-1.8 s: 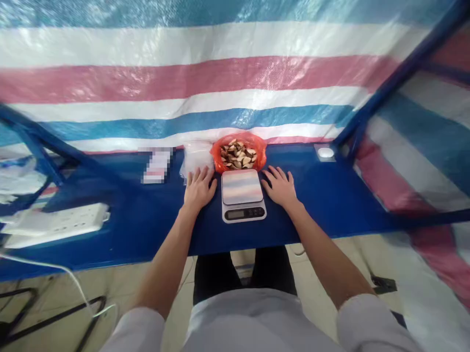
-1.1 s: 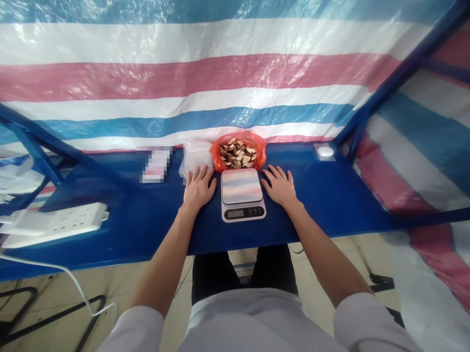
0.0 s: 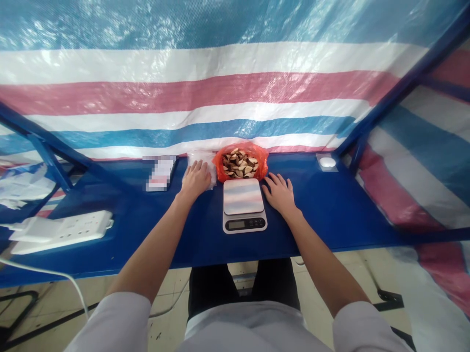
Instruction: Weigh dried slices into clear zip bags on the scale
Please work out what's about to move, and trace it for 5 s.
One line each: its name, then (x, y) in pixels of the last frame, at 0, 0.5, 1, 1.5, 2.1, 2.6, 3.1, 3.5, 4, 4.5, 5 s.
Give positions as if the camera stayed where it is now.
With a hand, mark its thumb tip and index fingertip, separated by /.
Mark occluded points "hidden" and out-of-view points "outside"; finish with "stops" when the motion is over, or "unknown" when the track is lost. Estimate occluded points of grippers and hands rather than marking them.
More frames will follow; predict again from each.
clear zip bag: (201, 164) (201, 163) (199, 163) (217, 169) (220, 182) (232, 181) (232, 183) (234, 185) (234, 185) (232, 182) (229, 182)
left hand: (208, 173)/(209, 164) (209, 173)/(211, 173) (192, 158)/(195, 157) (214, 173)/(216, 175) (210, 174)/(214, 174) (232, 173)/(231, 179) (234, 165)/(229, 176) (229, 172)/(226, 181) (249, 194)/(230, 157) (243, 184)/(229, 161) (240, 188)/(228, 161)
right hand: (265, 185)/(263, 177) (265, 185)/(263, 178) (267, 183)/(264, 177) (249, 174)/(244, 166) (244, 174)/(243, 174) (237, 176)/(235, 174) (236, 173)/(233, 171) (240, 173)/(239, 174) (238, 173)/(236, 173) (240, 168)/(238, 165) (228, 178)/(228, 184)

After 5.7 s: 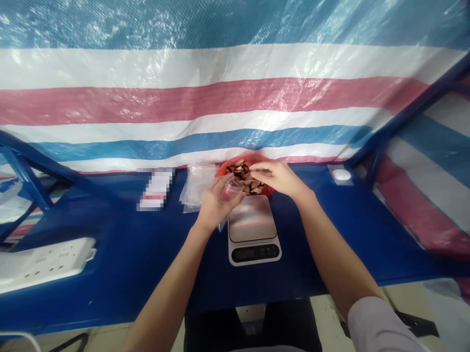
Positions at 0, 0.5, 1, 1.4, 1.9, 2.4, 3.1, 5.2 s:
clear zip bag: (230, 198) (231, 200) (231, 200) (231, 201) (231, 201) (231, 205) (231, 208) (214, 218)
dried slice: hidden hidden (249, 181) (244, 181) (239, 182) (235, 188) hidden hidden
left hand: (245, 195)/(237, 175) (244, 196)/(237, 178) (247, 192)/(239, 176) (247, 193)/(238, 176) (248, 195)/(232, 171) (250, 196)/(236, 170) (250, 197)/(240, 177) (231, 211)/(221, 190)
right hand: (252, 175)/(246, 172) (249, 182)/(246, 183) (248, 180)/(246, 182) (250, 176)/(245, 176) (246, 176)/(241, 176) (238, 187)/(234, 191) (235, 191)/(230, 191) (285, 211)/(283, 201)

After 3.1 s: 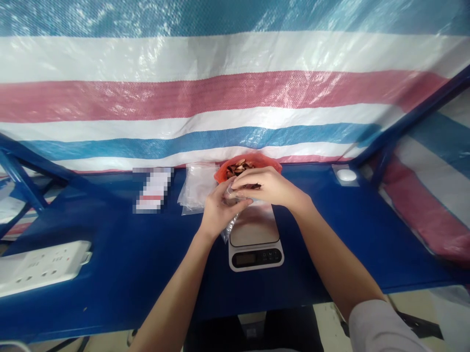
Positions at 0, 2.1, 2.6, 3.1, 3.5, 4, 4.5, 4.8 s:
clear zip bag: (231, 210) (214, 221) (219, 221) (225, 221) (229, 221) (253, 218) (259, 212) (260, 213)
left hand: (252, 200)/(241, 178) (231, 215)/(221, 192) unknown
right hand: (236, 193)/(230, 193) (287, 213)/(285, 202) (285, 214)/(283, 201) (286, 214)/(283, 202) (276, 213)/(266, 204) (265, 209)/(260, 208) (285, 214)/(280, 214) (291, 217)/(284, 219)

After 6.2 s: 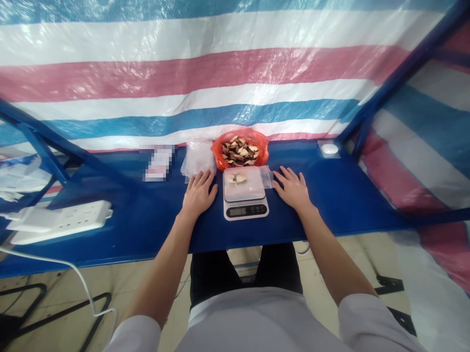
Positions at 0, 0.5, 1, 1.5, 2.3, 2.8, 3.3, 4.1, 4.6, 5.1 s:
clear zip bag: (248, 179) (248, 179) (247, 180) (241, 181) (222, 170) (221, 171) (221, 170) (225, 170) (223, 174) (224, 169)
dried slice: hidden hidden hidden hidden hidden hidden hidden (234, 150) (226, 164) (234, 171)
left hand: (216, 185)/(215, 173) (215, 182)/(215, 171) (235, 184)/(238, 173) (247, 193)/(245, 161) (233, 168)/(225, 152) (231, 168)/(225, 153) (233, 168)/(227, 153) (238, 169)/(232, 151) stops
right hand: (275, 181)/(273, 172) (278, 175)/(274, 168) (264, 176)/(263, 172) (242, 173)/(237, 169) (247, 157)/(239, 155) (246, 162)/(246, 164) (249, 156)/(250, 161) (239, 147)/(237, 150) (231, 162)/(234, 172) (234, 163)/(229, 162)

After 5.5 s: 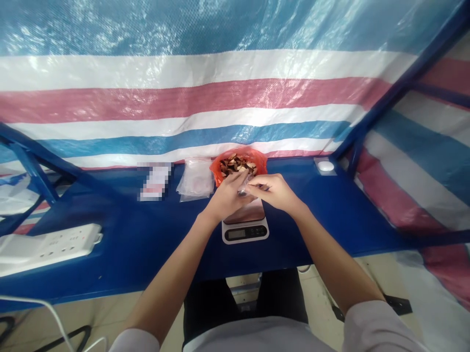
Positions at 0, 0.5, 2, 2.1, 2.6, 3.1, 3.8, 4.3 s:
clear zip bag: (244, 194) (247, 198) (246, 197) (246, 197) (246, 197) (246, 197) (243, 199) (222, 191)
dried slice: (241, 197) (249, 203) (248, 200) (248, 200) (248, 200) (248, 200) hidden hidden
left hand: (253, 197)/(253, 170) (241, 210)/(238, 190) (213, 205)/(211, 192) (213, 205)/(212, 192) (213, 205)/(211, 192) (212, 203)/(211, 191) (249, 209)/(242, 181) (232, 192)/(226, 173)
right hand: (246, 188)/(244, 191) (266, 196)/(263, 198) (274, 201)/(272, 191) (274, 201)/(272, 191) (274, 201)/(272, 192) (273, 191)/(267, 187) (249, 194)/(244, 191) (236, 182)/(232, 176)

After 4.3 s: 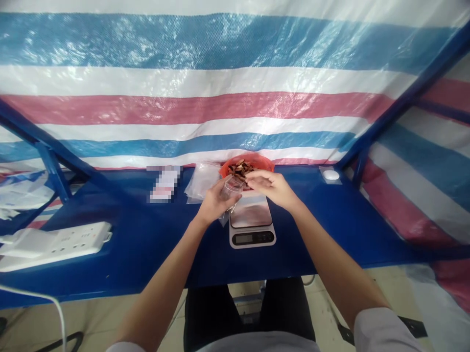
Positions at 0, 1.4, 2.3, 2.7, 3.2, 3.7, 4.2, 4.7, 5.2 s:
clear zip bag: (231, 195) (221, 193) (219, 193) (221, 193) (228, 193) (226, 196) (241, 195) (253, 206) (254, 202)
dried slice: hidden hidden hidden (237, 170) (237, 176) (242, 185) (247, 194) (252, 202) (254, 200)
left hand: (241, 196)/(235, 177) (229, 188)/(223, 176) (227, 187)/(222, 174) (230, 186)/(225, 174) (240, 188)/(233, 172) (239, 191)/(234, 176) (254, 196)/(252, 174) (245, 211)/(242, 194) (222, 202)/(223, 191)
right hand: (247, 186)/(243, 180) (243, 182)/(239, 183) (234, 171)/(234, 175) (239, 167)/(237, 168) (240, 168)/(234, 172) unknown

